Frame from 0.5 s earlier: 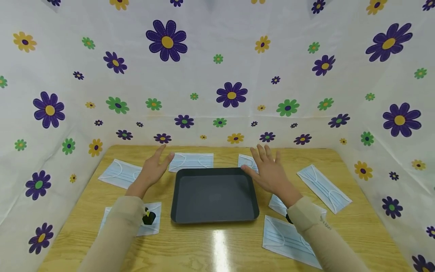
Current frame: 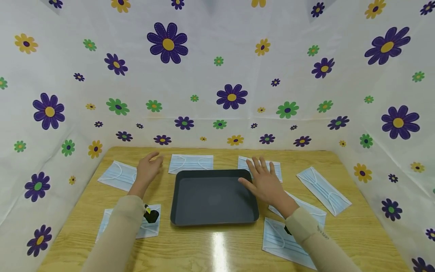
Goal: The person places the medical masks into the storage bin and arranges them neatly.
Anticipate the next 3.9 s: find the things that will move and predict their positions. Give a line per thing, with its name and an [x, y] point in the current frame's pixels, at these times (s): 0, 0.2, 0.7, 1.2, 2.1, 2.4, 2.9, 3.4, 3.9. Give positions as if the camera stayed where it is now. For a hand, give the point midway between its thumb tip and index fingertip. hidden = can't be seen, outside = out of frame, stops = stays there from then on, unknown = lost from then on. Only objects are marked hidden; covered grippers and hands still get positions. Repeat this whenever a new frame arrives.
left hand: [164, 153] [163, 155] [168, 160] [172, 163] [171, 162] stops

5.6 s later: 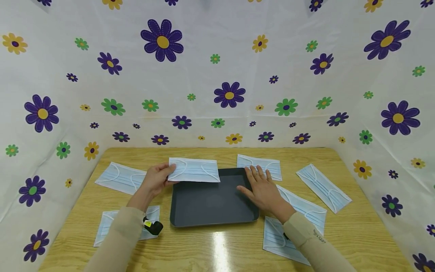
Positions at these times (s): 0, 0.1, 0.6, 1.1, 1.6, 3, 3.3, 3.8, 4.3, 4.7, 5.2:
light blue medical mask: [194, 170] [195, 171] [201, 181] [205, 188] [206, 191] stops
left hand: [177, 163] [179, 164] [186, 172] [191, 179] [188, 183] [135, 171] [121, 170] [105, 167] [102, 170] [101, 169] [106, 174]

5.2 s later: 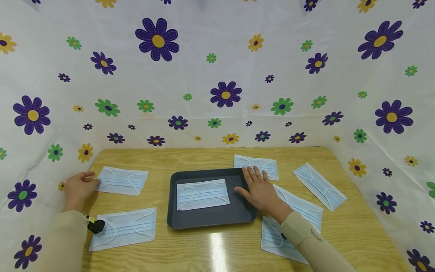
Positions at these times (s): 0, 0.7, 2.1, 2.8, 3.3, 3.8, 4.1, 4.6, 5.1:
light blue medical mask: [122, 181] [125, 180] [129, 184] [130, 175] [139, 174] [157, 175] [167, 178] [182, 183] [193, 186]
left hand: [100, 176] [103, 172] [109, 173] [112, 167] [121, 166] [140, 167] [149, 168] [164, 171] [175, 175]

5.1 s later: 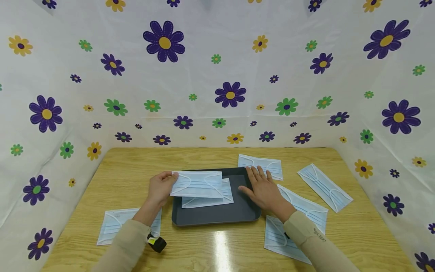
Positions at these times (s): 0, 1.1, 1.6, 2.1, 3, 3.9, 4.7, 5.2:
light blue medical mask: [197, 184] [206, 188] [207, 189] stops
left hand: [180, 173] [189, 174] [189, 176] [188, 176] [161, 176] [119, 195] [108, 204] [110, 205]

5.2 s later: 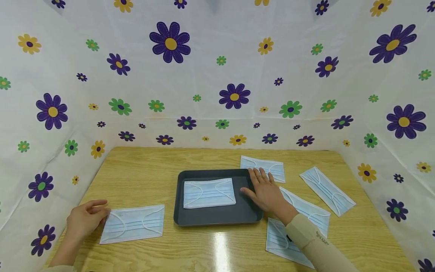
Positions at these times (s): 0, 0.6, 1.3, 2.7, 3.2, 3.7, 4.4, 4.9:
light blue medical mask: [133, 224] [135, 223] [138, 221] [150, 194] [172, 188] [191, 187] [208, 189] [210, 190]
left hand: [112, 203] [116, 201] [124, 202] [133, 184] [156, 178] [174, 175] [190, 177] [192, 177]

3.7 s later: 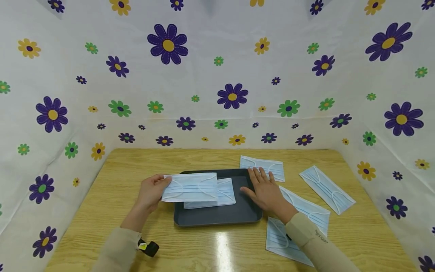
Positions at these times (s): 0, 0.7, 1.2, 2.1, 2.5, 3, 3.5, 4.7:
light blue medical mask: [190, 187] [207, 189] [209, 190] stops
left hand: [174, 176] [190, 178] [192, 178] [190, 177] [185, 174] [181, 168] [184, 176] [185, 179]

